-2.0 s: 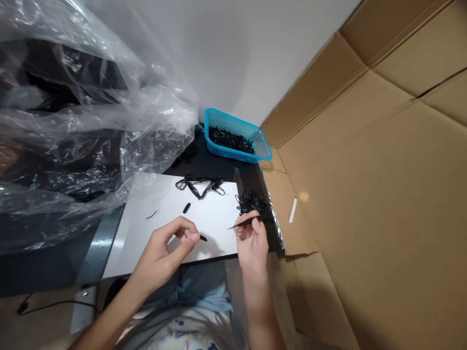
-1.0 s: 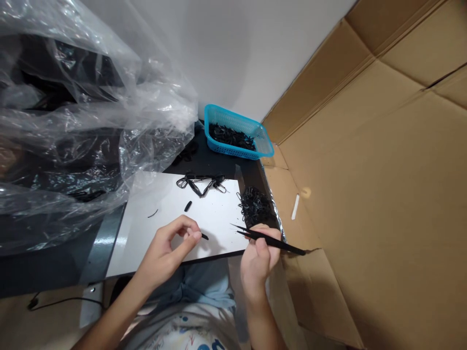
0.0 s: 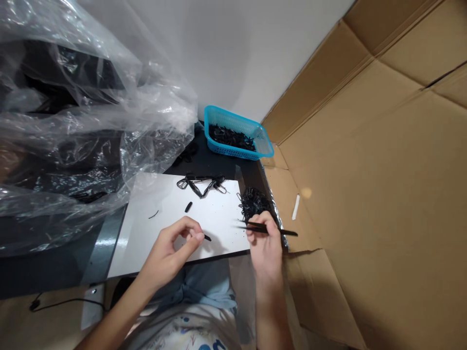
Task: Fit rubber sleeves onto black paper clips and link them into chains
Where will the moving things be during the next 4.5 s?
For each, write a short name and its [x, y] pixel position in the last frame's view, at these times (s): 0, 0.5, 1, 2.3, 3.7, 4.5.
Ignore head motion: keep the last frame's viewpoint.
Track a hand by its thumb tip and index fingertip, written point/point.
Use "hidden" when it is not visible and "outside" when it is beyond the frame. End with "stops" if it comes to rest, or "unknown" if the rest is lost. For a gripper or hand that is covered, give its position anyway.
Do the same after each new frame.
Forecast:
black tweezers: [266, 229] [280, 236] [260, 235] [257, 265] [241, 242] [261, 271]
small black rubber sleeve: [207, 237] [205, 238] [214, 235] [208, 259] [210, 273] [200, 254]
left hand: [203, 233]/[200, 239] [202, 233]/[200, 239] [210, 236]/[210, 235] [203, 258]/[205, 258] [203, 274]/[206, 274] [192, 257]/[195, 257]
right hand: [268, 219]/[259, 232] [273, 231]/[279, 222] [263, 226]/[254, 223] [252, 248]/[256, 251] [222, 249]/[223, 242] [236, 263]/[244, 258]

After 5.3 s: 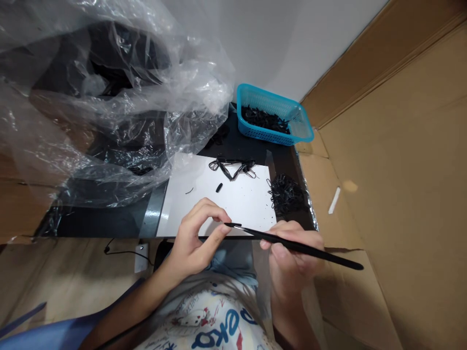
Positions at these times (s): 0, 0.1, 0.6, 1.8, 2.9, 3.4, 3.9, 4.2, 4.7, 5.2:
black tweezers: [298, 247] [298, 244] [297, 247] [316, 204] hidden hidden hidden hidden [293, 199] [293, 199]
small black rubber sleeve: [219, 188] [219, 188] [219, 188] [219, 188] [247, 214] [246, 212] [247, 221] [241, 222] [244, 221] [236, 224]
left hand: [227, 224]/[230, 225] [228, 225]/[230, 225] [228, 227]/[231, 226] [227, 117]/[220, 113] [247, 209]/[246, 224] [240, 213]/[240, 218] [244, 219]/[241, 228] [244, 225]/[239, 229] [247, 225]/[244, 224] [240, 233]/[241, 221]
right hand: [272, 240]/[281, 236] [273, 240]/[283, 237] [271, 244]/[280, 239] [300, 201]/[298, 209] [249, 213]/[250, 226] [251, 215]/[250, 229] [253, 221]/[246, 230] [249, 226]/[250, 232] [246, 220]/[248, 226] [245, 225]/[246, 232]

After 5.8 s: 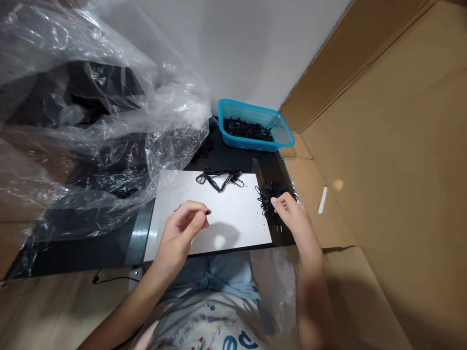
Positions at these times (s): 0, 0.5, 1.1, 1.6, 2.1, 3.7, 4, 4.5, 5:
black tweezers: hidden hidden [313, 203] [261, 211] [226, 204] hidden [262, 250] [254, 229] [283, 237]
small black rubber sleeve: [207, 212] [223, 235] [219, 239] [235, 253] [222, 243] [221, 250] [223, 251] [226, 253] [219, 245]
left hand: [204, 212]/[208, 216] [221, 234]/[231, 232] [215, 232]/[220, 234] [238, 254]/[241, 258] [222, 245]/[225, 248] [220, 253]/[224, 250] [222, 252]/[225, 250] [223, 253]/[227, 251] [214, 244]/[216, 245]
right hand: [275, 202]/[279, 211] [281, 213]/[285, 220] [310, 211]/[309, 215] [249, 222]/[249, 219] [221, 225]/[227, 223] unknown

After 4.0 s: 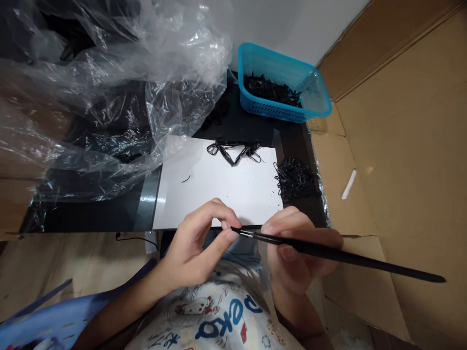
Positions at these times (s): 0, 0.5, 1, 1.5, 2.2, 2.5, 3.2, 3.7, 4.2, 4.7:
black tweezers: [328, 253] [292, 212] [319, 224] [321, 252] [310, 254] [308, 250] [308, 246] [305, 244] [263, 212] [309, 216]
small black rubber sleeve: [238, 231] [241, 233] [232, 223] [232, 219] [233, 221] [232, 223] [235, 222] [235, 221] [236, 228] [233, 214]
left hand: [235, 230]/[240, 229] [237, 232]/[242, 231] [226, 221]/[228, 222] [231, 219]/[234, 218] [229, 224]/[235, 219] [229, 226]/[236, 221] [231, 226]/[239, 221] [230, 224]/[237, 221] [233, 230]/[240, 228] [229, 217]/[231, 214]
right hand: [282, 247]/[288, 237] [274, 216]/[279, 222] [281, 209]/[288, 207] [279, 237]/[287, 230] [266, 239]/[270, 238] [268, 238]/[272, 239] [271, 238]/[276, 237] [268, 236]/[274, 236] [260, 214]/[263, 220] [280, 206]/[283, 209]

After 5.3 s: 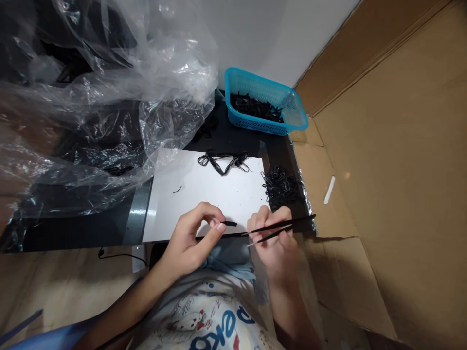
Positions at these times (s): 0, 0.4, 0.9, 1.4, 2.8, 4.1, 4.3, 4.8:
black tweezers: [281, 227] [255, 229] [255, 233] [260, 220] [250, 192] stops
small black rubber sleeve: [229, 224] [230, 233] [230, 242] hidden hidden hidden hidden hidden
tangled black rubber strip: [223, 162] [223, 162] [223, 162] [223, 162] [203, 158] [215, 120] [221, 116] [221, 123]
left hand: [223, 224]/[224, 223] [225, 237]/[228, 239] [226, 239]/[223, 243] [230, 67]/[240, 52] [245, 86]/[235, 105] [219, 89]/[211, 102] [217, 86]/[212, 86] unknown
right hand: [281, 229]/[273, 228] [260, 227]/[250, 232] [262, 230]/[249, 240] [245, 220]/[242, 222] [234, 110]/[218, 124] [242, 107]/[242, 118] [244, 105]/[248, 110] [242, 100]/[241, 106]

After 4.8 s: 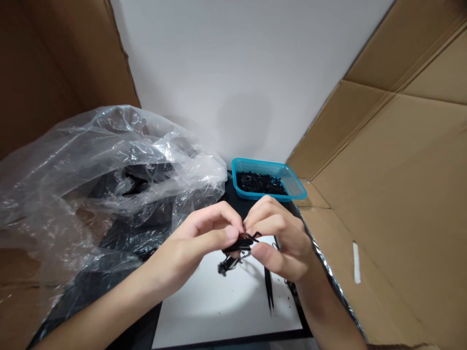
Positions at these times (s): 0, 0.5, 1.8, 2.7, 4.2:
tangled black rubber strip: [239, 248] [234, 244] [229, 231] [240, 234] [245, 239]
left hand: [243, 232]/[238, 239] [241, 240]/[233, 223] [216, 207]/[211, 208] [235, 225]/[234, 231] [196, 180]/[195, 181]
right hand: [250, 239]/[250, 246] [263, 240]/[252, 243] [249, 226]/[247, 220] [242, 230]/[247, 234] [238, 222]/[240, 226]

